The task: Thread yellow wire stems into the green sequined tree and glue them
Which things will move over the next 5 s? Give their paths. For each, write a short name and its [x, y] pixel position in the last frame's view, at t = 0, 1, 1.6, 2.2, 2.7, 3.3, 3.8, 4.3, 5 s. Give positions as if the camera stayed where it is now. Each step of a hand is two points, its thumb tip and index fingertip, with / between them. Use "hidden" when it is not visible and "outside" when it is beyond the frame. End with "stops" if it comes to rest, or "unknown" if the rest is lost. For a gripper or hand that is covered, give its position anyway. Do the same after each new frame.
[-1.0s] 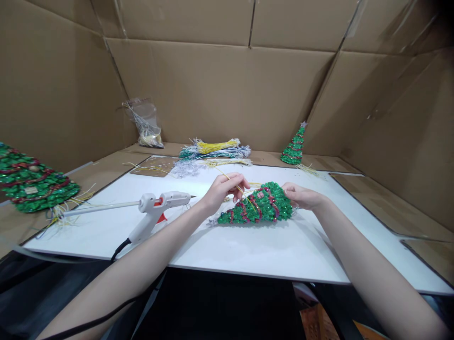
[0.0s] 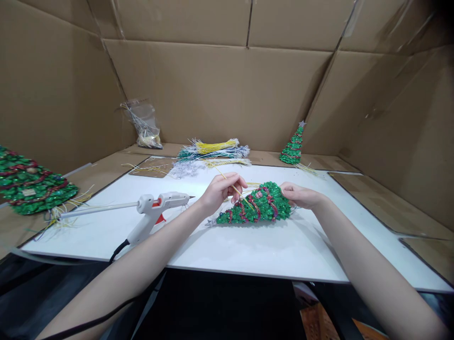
yellow and white wire stem: [236, 189] [237, 188] [235, 186] [227, 183] [226, 181] [224, 180] [221, 183] [210, 187] [208, 191]
left hand: [242, 176]/[244, 188] [246, 177]/[243, 192] [252, 189]/[245, 196] [258, 204]/[252, 204] [252, 203]/[245, 203] [253, 204]/[245, 203] [253, 206]/[245, 205] [251, 208]/[240, 205] [252, 210]/[239, 208]

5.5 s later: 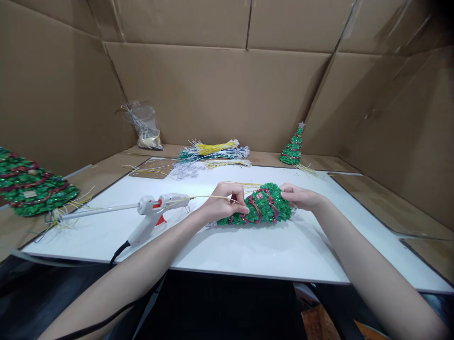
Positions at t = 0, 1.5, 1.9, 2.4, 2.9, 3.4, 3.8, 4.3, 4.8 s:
yellow and white wire stem: [209, 196] [210, 207] [213, 208] [230, 184] [236, 200] [239, 233] [239, 228] [231, 192] [202, 197]
left hand: [252, 210]/[239, 210] [246, 202]/[246, 209] [247, 200]/[246, 207] [247, 196]/[243, 200] [245, 198]/[241, 202] [248, 199]/[241, 205] [248, 198]/[241, 204] [246, 196]/[240, 202] [247, 202]/[240, 205]

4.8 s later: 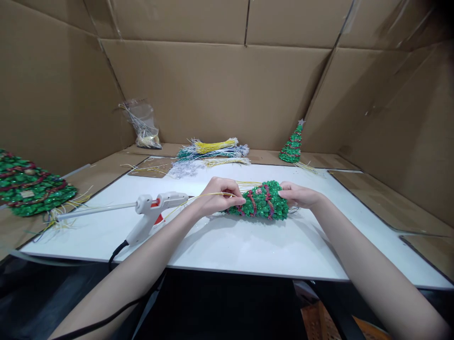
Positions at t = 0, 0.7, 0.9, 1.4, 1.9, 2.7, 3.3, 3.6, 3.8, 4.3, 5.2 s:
yellow and white wire stem: [201, 195] [200, 208] [201, 208] [199, 210] [200, 211] [207, 218] [206, 220] [205, 216] [204, 215] [201, 213] [210, 220]

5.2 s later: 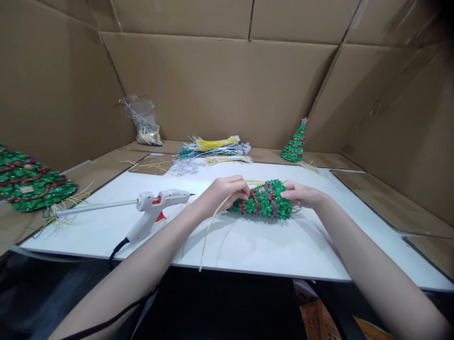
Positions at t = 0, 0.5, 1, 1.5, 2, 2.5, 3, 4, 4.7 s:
green sequined tree with red garland: [261, 200] [262, 200] [262, 200] [261, 200] [261, 200] [263, 200] [263, 201] [263, 201] [267, 208]
yellow and white wire stem: [212, 218] [224, 222] [231, 227] [206, 217] [212, 224] [214, 227] [217, 231] [216, 204] [231, 196]
left hand: [246, 193]/[246, 200] [245, 192]/[247, 200] [243, 194]/[247, 200] [248, 199]/[246, 204] [244, 198]/[244, 203] [244, 198]/[244, 203] [245, 199]/[245, 205] [240, 178]/[240, 185] [233, 177]/[236, 173]
right hand: [281, 197]/[293, 200] [281, 196]/[294, 199] [282, 196]/[292, 200] [282, 196]/[291, 201] [282, 196]/[291, 201] [282, 197]/[291, 201] [282, 197]/[290, 201] [284, 198]/[292, 201] [295, 203]/[293, 203]

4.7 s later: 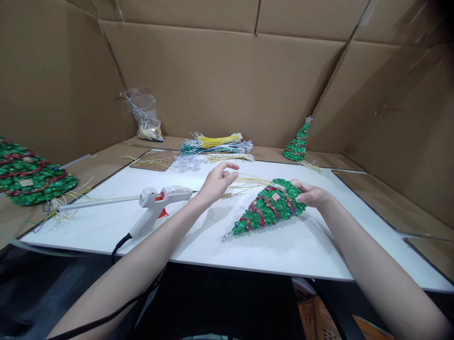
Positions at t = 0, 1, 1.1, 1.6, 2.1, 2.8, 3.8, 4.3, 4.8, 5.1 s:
thin metal pick with tan handle: hidden hidden hidden hidden [246, 176] [246, 180] [257, 185] [262, 186] [269, 181] [267, 182]
left hand: [236, 175]/[239, 171] [230, 190]/[233, 187] [231, 192]/[231, 192] [228, 192]/[228, 196] [249, 177]/[253, 176] [259, 188]/[257, 185] [256, 170]/[258, 191] [255, 176]/[255, 203] [270, 170]/[244, 203] [269, 172]/[242, 201]
right hand: [299, 202]/[296, 203] [305, 210]/[299, 204] [305, 209]/[299, 203] [303, 209]/[299, 204] [300, 204]/[295, 203] [291, 197]/[277, 198] [283, 179]/[284, 189] [273, 185]/[264, 182] [272, 186]/[266, 189] [273, 186]/[267, 190]

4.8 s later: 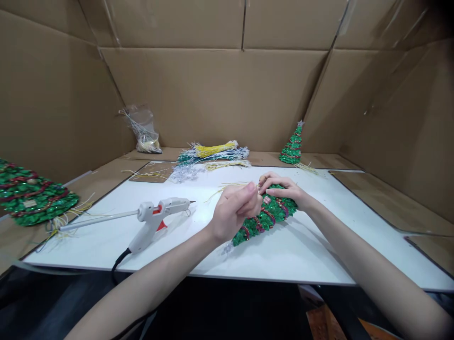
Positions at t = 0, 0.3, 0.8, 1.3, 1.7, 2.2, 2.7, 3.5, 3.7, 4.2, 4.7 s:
thin metal pick with tan handle: [257, 190] [256, 190] [256, 188] [259, 183] [264, 179] [264, 179] [265, 178] hidden hidden hidden hidden
left hand: [255, 180]/[236, 212] [256, 181]/[234, 210] [256, 180]/[235, 209] [259, 178]/[237, 204] [268, 174]/[243, 198] [287, 174]/[258, 195] [264, 170]/[238, 199] [271, 189]/[241, 214] [273, 193]/[243, 217] [278, 202]/[245, 222] [271, 201]/[240, 224]

